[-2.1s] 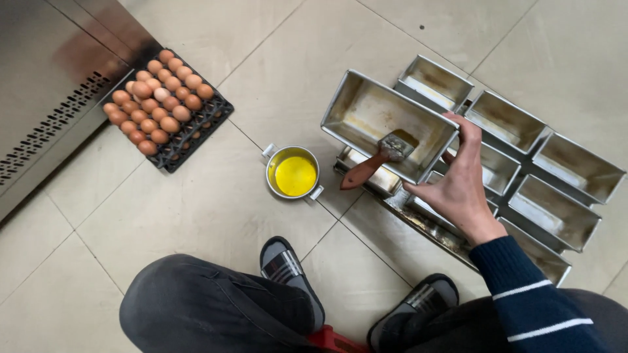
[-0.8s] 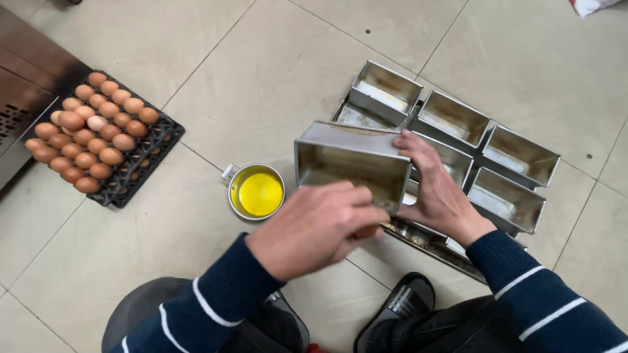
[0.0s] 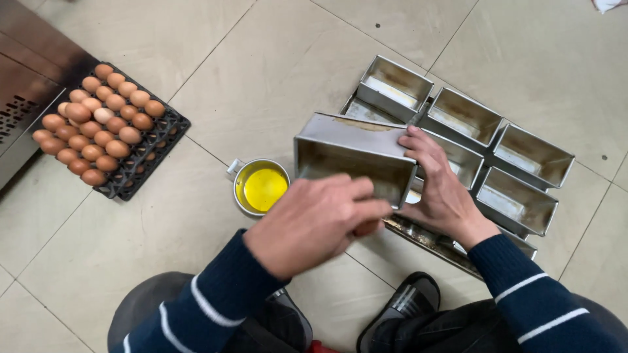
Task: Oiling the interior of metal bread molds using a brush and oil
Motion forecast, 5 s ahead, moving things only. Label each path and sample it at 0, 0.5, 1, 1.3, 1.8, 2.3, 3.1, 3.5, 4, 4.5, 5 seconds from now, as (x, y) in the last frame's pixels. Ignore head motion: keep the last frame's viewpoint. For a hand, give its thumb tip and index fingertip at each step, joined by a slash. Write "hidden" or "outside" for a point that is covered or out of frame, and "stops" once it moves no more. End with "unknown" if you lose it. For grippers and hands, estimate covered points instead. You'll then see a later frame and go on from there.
wooden-handled pastry brush: (367, 216) (368, 205) (356, 209) (346, 205) (339, 192) (355, 200) (371, 229) (339, 205) (261, 188) (247, 179) (243, 184)
left hand: (370, 220)/(364, 225) (365, 212)/(365, 212) (359, 215)/(364, 212) (349, 210)/(354, 208) (355, 196)/(359, 191) (352, 209)/(360, 205) (363, 233)/(368, 238) (339, 208)/(346, 203) (265, 184)/(264, 180) (251, 175)/(250, 174) (245, 183)/(242, 177)
right hand: (388, 202)/(404, 154) (387, 203)/(403, 158) (390, 197)/(405, 153) (391, 194)/(410, 149) (391, 191)/(407, 152) (385, 200)/(400, 157) (381, 202)/(403, 157) (382, 193)/(394, 138) (371, 200)/(390, 135) (367, 201)/(388, 137) (364, 201)/(386, 137)

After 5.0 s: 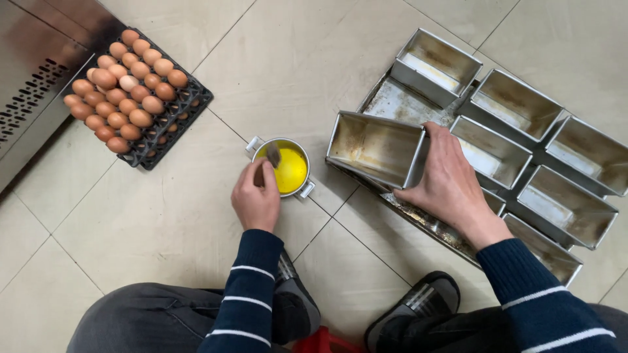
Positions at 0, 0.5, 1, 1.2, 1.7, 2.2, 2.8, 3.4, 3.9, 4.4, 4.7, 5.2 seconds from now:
rectangular metal bread mold: (377, 150) (376, 151) (361, 160) (361, 161) (357, 164) (361, 161) (367, 152) (361, 153) (369, 149) (362, 153) (356, 154) (364, 152)
wooden-handled pastry brush: (267, 165) (277, 158) (320, 173) (322, 173) (328, 180) (328, 177) (315, 187) (320, 175) (321, 168) (328, 182) (340, 185) (358, 215)
left hand: (268, 165)/(265, 159) (282, 159)/(283, 153) (324, 183)/(328, 178) (327, 181)/(326, 176) (330, 185)/(322, 186) (333, 188)/(325, 189) (316, 192)/(322, 184) (320, 185)/(317, 181) (316, 185)/(324, 175) (324, 194)/(334, 182) (334, 194)/(346, 184) (359, 223)/(368, 212)
right hand: (392, 193)/(424, 124) (396, 194)/(423, 123) (394, 206)/(410, 139) (397, 204)/(406, 140) (395, 210)/(395, 147) (396, 209)/(400, 144) (401, 197)/(414, 137) (399, 197)/(411, 141) (398, 192)/(422, 139) (399, 194)/(421, 143) stops

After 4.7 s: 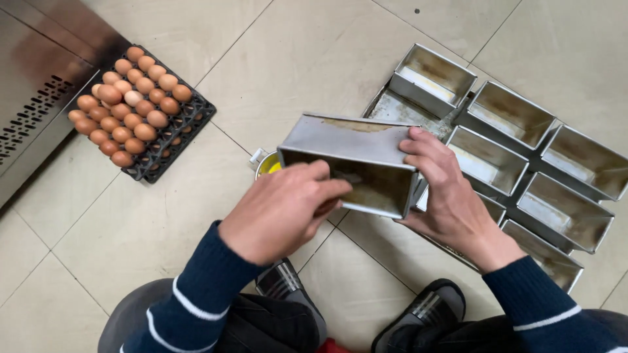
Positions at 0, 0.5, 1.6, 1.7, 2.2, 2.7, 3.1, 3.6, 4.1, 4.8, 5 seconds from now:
rectangular metal bread mold: (349, 163) (357, 161) (350, 158) (348, 159) (366, 149) (348, 159) (391, 145) (369, 176) (385, 158) stops
wooden-handled pastry brush: (334, 193) (351, 221) (329, 185) (322, 185) (325, 207) (361, 204) (277, 160) (280, 173) (271, 169) (257, 164) (269, 181)
left hand: (328, 202)/(340, 192) (351, 229)/(360, 218) (326, 184)/(321, 182) (319, 186)/(314, 187) (324, 213)/(336, 201) (362, 220)/(367, 211) (283, 161)/(291, 158) (284, 172)/(283, 170) (275, 167)/(274, 167) (267, 181)/(263, 173) (270, 179)/(269, 177)
right hand: (388, 206)/(409, 154) (392, 203)/(407, 151) (391, 198)/(404, 151) (390, 198)/(402, 152) (400, 193)/(418, 138) (385, 202)/(404, 148) (406, 187)/(440, 117) (386, 203)/(422, 148) (397, 188)/(445, 135) (393, 187)/(440, 132) (394, 189)/(441, 130)

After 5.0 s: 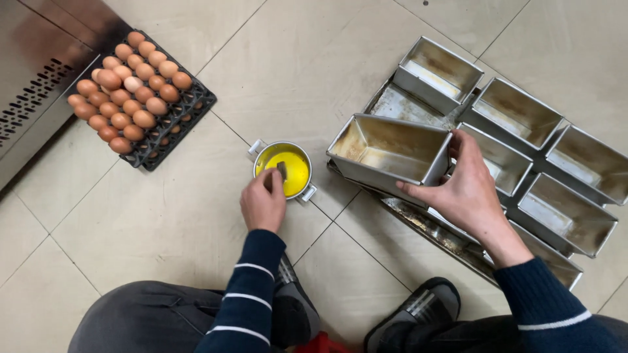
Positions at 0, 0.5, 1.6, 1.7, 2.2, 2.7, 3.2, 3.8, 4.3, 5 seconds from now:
rectangular metal bread mold: (391, 158) (360, 204) (350, 225) (350, 228) (351, 224) (359, 225) (356, 231) (352, 237) (354, 237) (365, 230)
wooden-handled pastry brush: (275, 176) (343, 190) (334, 156) (351, 197) (336, 191) (321, 184) (350, 209) (351, 206) (342, 196) (331, 206)
left hand: (276, 175)/(275, 173) (352, 190)/(361, 187) (360, 162)/(362, 165) (370, 190)/(369, 197) (359, 193)/(359, 195) (349, 189)/(348, 193) (367, 209)/(364, 212) (373, 205)/(371, 207) (364, 200)/(366, 199) (353, 209)/(353, 210)
right hand: (403, 191)/(455, 133) (393, 230)/(405, 159) (402, 239)/(395, 175) (402, 239)/(393, 176) (403, 242)/(397, 172) (409, 239)/(401, 172) (407, 244)/(396, 175) (403, 241)/(391, 182) (404, 248)/(391, 179) (419, 244)/(408, 170)

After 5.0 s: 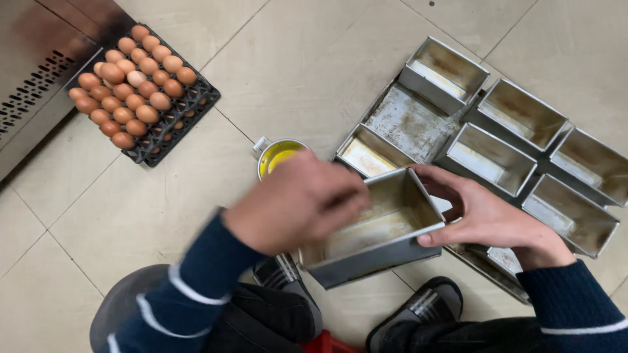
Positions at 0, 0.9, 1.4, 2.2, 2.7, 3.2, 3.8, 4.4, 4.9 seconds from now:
rectangular metal bread mold: (371, 228) (362, 237) (421, 191) (384, 207) (388, 214) (384, 216) (381, 223) (385, 239) (391, 250)
wooden-handled pastry brush: (341, 201) (358, 190) (252, 104) (279, 136) (280, 150) (262, 136) (281, 164) (354, 220) (355, 191)
left hand: (363, 204)/(362, 206) (380, 192)/(377, 196) (253, 90)/(265, 85) (283, 130)/(281, 132) (282, 145)/(281, 147) (264, 138)/(268, 134) (284, 163)/(285, 156) (361, 224)/(366, 221) (370, 202)/(373, 205)
right hand: (425, 243)/(414, 170) (417, 241)/(399, 178) (467, 215)/(466, 140) (422, 235)/(443, 181) (419, 238)/(438, 195) (415, 240)/(434, 200) (413, 250)/(432, 202) (425, 268)/(425, 208) (434, 270)/(428, 216)

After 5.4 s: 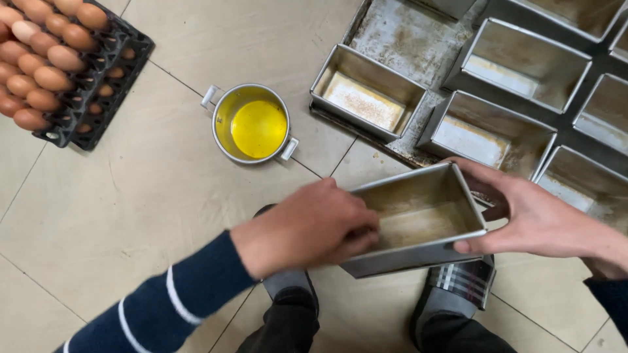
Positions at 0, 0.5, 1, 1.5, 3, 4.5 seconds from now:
rectangular metal bread mold: (408, 220) (404, 218) (395, 220) (402, 221) (392, 240) (383, 12)
wooden-handled pastry brush: (357, 233) (366, 240) (349, 218) (357, 227) (375, 208) (217, 78)
left hand: (368, 234)/(361, 239) (363, 235)/(355, 238) (349, 225)/(349, 230) (360, 226)/(359, 232) (390, 215)/(383, 223) (206, 77)/(220, 73)
right hand: (465, 253)/(448, 163) (448, 257)/(433, 161) (445, 264)/(427, 164) (456, 252)/(440, 162) (457, 256)/(430, 175) (411, 61)/outside

